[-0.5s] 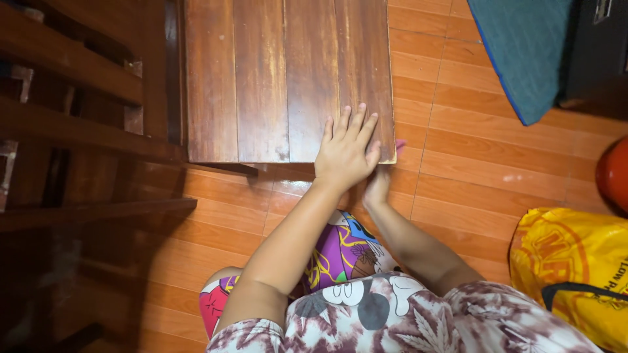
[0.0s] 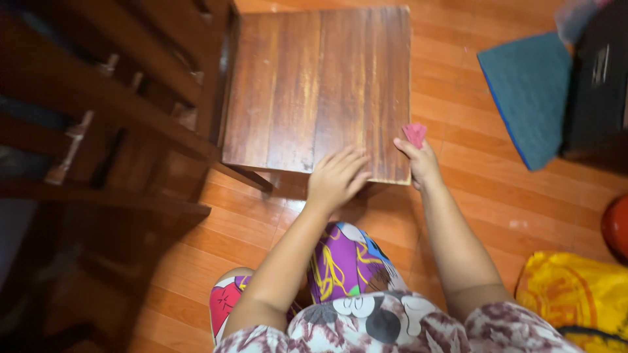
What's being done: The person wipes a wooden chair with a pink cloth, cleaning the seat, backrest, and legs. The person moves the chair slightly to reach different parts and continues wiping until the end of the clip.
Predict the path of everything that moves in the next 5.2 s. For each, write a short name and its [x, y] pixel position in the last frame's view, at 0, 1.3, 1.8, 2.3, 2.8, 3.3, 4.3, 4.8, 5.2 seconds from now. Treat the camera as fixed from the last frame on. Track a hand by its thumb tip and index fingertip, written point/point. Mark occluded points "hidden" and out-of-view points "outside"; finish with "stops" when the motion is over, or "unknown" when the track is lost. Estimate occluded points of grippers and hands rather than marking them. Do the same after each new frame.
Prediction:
wooden chair: [316, 93] [280, 65] [278, 95] stops
pink cloth: [415, 135] [300, 119] [359, 73] [358, 130] [289, 175] [364, 115] [333, 173] [371, 147] [386, 140]
left hand: [371, 180]/[363, 155] [266, 129]/[265, 117] [277, 125]/[268, 109] [289, 127]/[285, 114] [300, 131]/[288, 113] [311, 154]/[294, 117] [301, 177]/[291, 151] [366, 154]/[356, 116] [368, 154]/[359, 115]
right hand: [399, 143]/[401, 132] [315, 130]/[312, 109] [367, 73]/[367, 63] [372, 116]/[363, 112] [303, 151]/[309, 140] [363, 111]/[357, 103] [348, 156]/[358, 145] [368, 121]/[361, 109] [398, 119]/[382, 107]

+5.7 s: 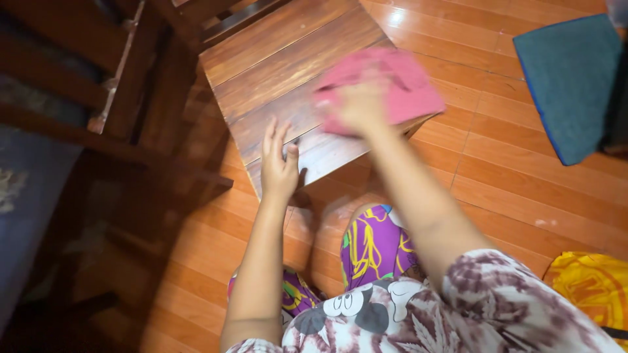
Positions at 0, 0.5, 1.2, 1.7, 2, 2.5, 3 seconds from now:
pink cloth: [381, 90] [369, 76] [363, 63] [397, 88] [300, 111] [332, 77] [409, 94]
left hand: [295, 145]/[289, 123] [279, 150]/[275, 126] [307, 148]/[290, 119] [328, 140]/[300, 117] [308, 138]/[278, 118] [320, 149]/[283, 120] [335, 177]/[302, 145]
right hand: [323, 110]/[339, 99] [338, 93]/[346, 71] [324, 80]/[333, 70] [374, 102]/[373, 62] [298, 162]/[285, 126] [301, 103]/[305, 74] [406, 79]/[423, 66]

